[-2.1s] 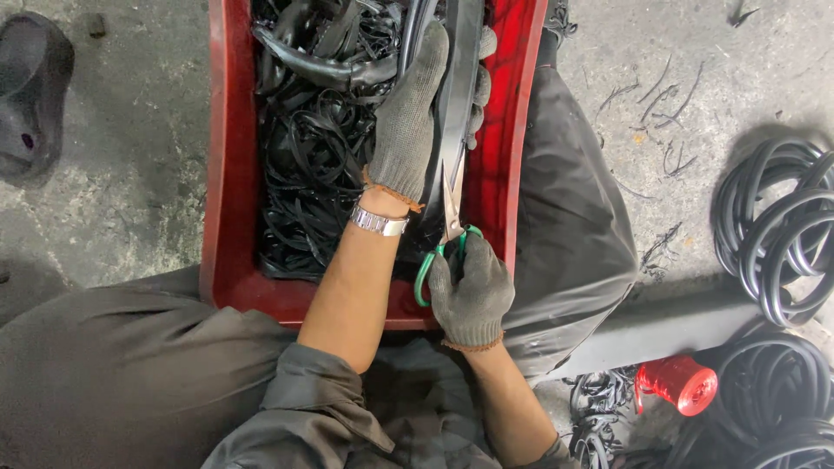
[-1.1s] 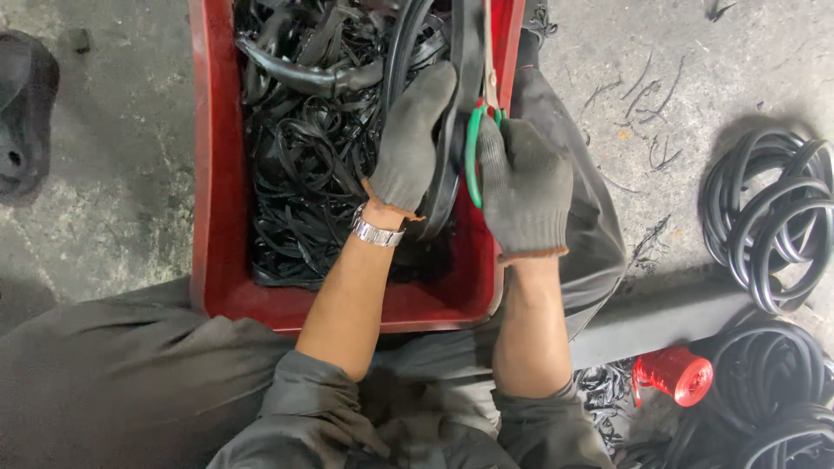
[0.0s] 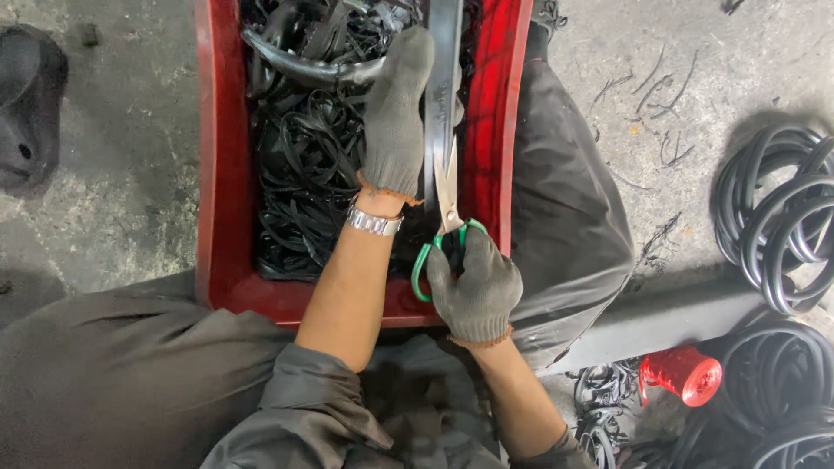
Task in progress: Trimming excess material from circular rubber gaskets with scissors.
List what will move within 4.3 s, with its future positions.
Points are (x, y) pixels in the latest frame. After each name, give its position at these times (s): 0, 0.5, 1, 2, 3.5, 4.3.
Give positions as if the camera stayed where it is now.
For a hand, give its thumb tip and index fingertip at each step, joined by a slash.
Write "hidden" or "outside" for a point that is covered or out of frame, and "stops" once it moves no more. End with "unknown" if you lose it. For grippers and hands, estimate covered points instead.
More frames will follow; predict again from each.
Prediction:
green-handled scissors: (450, 219) (485, 131) (461, 221) (488, 179) (459, 170) (461, 227)
black rubber gasket ring: (440, 104) (464, 92) (440, 118) (447, 138) (453, 96) (452, 116)
left hand: (417, 48)/(442, 50) (454, 84)/(456, 63) (422, 36)/(469, 55) (421, 53)/(463, 56) (440, 74)/(450, 51) (429, 51)/(461, 51)
right hand: (435, 249)/(459, 235) (465, 165)/(485, 175) (458, 246)/(468, 229) (487, 201)/(491, 202) (438, 196)/(465, 200) (449, 253)/(466, 240)

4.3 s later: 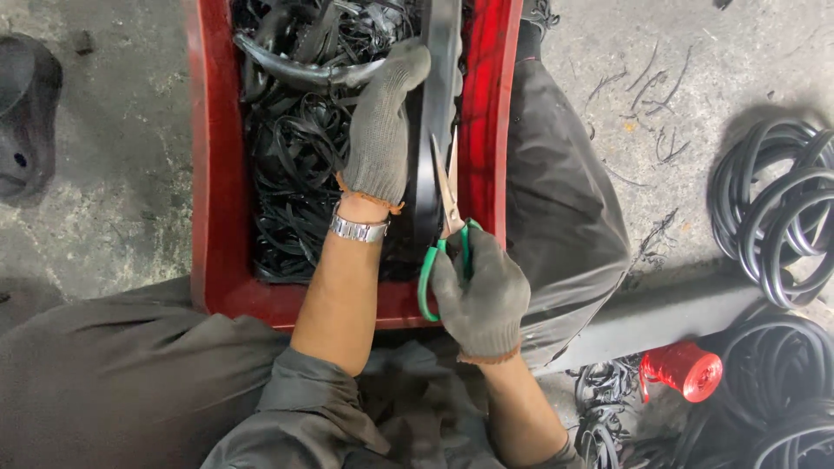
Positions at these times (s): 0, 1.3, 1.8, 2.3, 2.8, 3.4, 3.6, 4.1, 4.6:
green-handled scissors: (452, 223) (480, 193) (459, 231) (467, 202) (504, 154) (465, 251) (459, 241) (453, 210) (453, 197)
black rubber gasket ring: (438, 111) (450, 141) (456, 117) (456, 107) (463, 122) (455, 128) (456, 120) (452, 107) (456, 103)
left hand: (411, 46)/(445, 46) (436, 53)/(478, 89) (430, 63)/(487, 80) (445, 100)/(450, 65) (442, 83)/(472, 78) (436, 60)/(489, 63) (439, 63)/(488, 63) (433, 60)/(472, 46) (439, 62)/(479, 54)
right hand: (440, 249)/(457, 236) (478, 217)/(485, 211) (448, 263)/(468, 244) (447, 232)/(474, 228) (493, 184)/(502, 190) (448, 282)/(475, 259) (440, 269)/(472, 251) (435, 239)/(469, 220) (438, 227)/(465, 209)

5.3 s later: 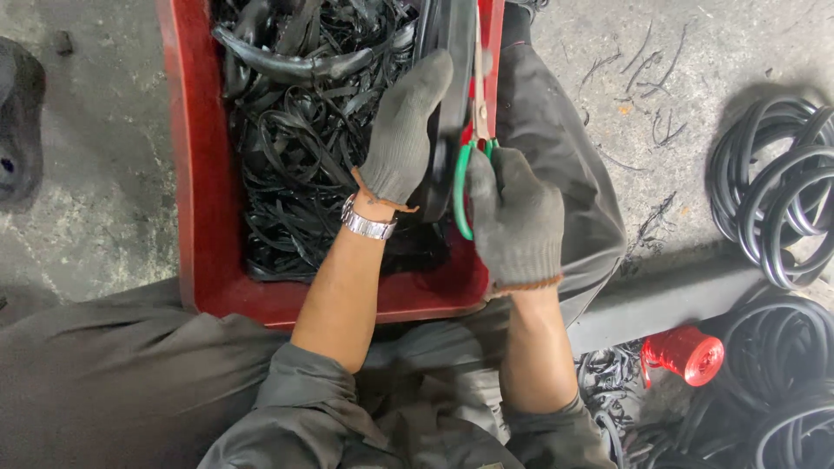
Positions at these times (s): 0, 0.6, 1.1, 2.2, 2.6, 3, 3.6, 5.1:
green-handled scissors: (478, 128) (470, 220) (429, 211) (459, 230) (453, 219) (453, 215) (451, 219) (479, 211)
black rubber gasket ring: (451, 98) (415, 115) (401, 104) (447, 119) (437, 114) (434, 111) (427, 115) (384, 123)
left hand: (435, 69)/(465, 54) (388, 7)/(439, 24) (374, 1)/(414, 25) (428, 67)/(466, 72) (415, 65)/(453, 64) (417, 64)/(446, 62) (404, 55)/(441, 54) (330, 69)/(309, 59)
right hand: (473, 162)/(488, 170) (468, 243)/(465, 229) (417, 241)/(449, 217) (449, 259)/(476, 236) (437, 251)/(475, 228) (437, 243)/(467, 231) (439, 243)/(466, 231) (474, 236)/(481, 231)

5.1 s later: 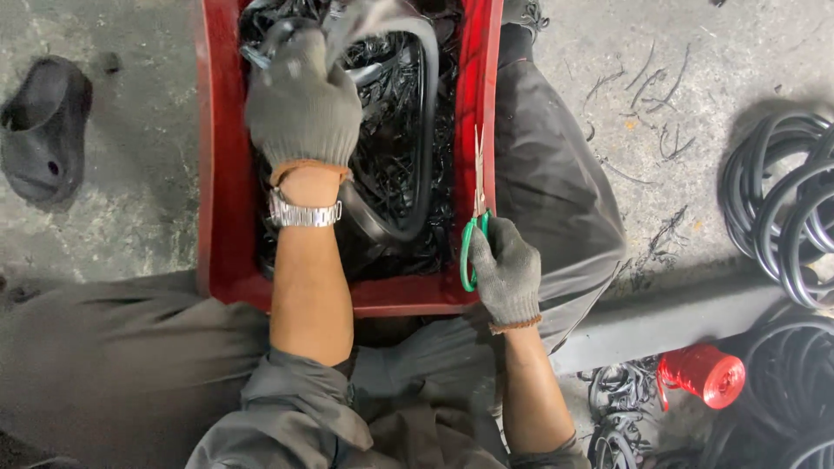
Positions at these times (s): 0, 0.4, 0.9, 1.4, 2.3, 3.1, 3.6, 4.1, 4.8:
green-handled scissors: (478, 208) (473, 222) (423, 255) (426, 252) (426, 238) (476, 134) (489, 197) (442, 213) (446, 153)
black rubber gasket ring: (388, 124) (379, 128) (385, 135) (399, 126) (407, 120) (447, 120) (445, 120) (419, 92) (426, 84)
left hand: (340, 75)/(323, 67) (374, 30)/(371, 6) (368, 42)/outside (383, 33)/outside (388, 25)/(397, 3) (443, 66)/(426, 29) (436, 46)/(444, 34) (402, 42)/(405, 6) (411, 57)/(416, 26)
right hand: (473, 231)/(481, 229) (470, 246)/(479, 237) (424, 281)/(419, 272) (422, 279)/(430, 262) (423, 260)/(430, 249) (472, 160)/(477, 174) (485, 219)/(474, 214) (439, 237)/(451, 219) (439, 181)/(455, 184)

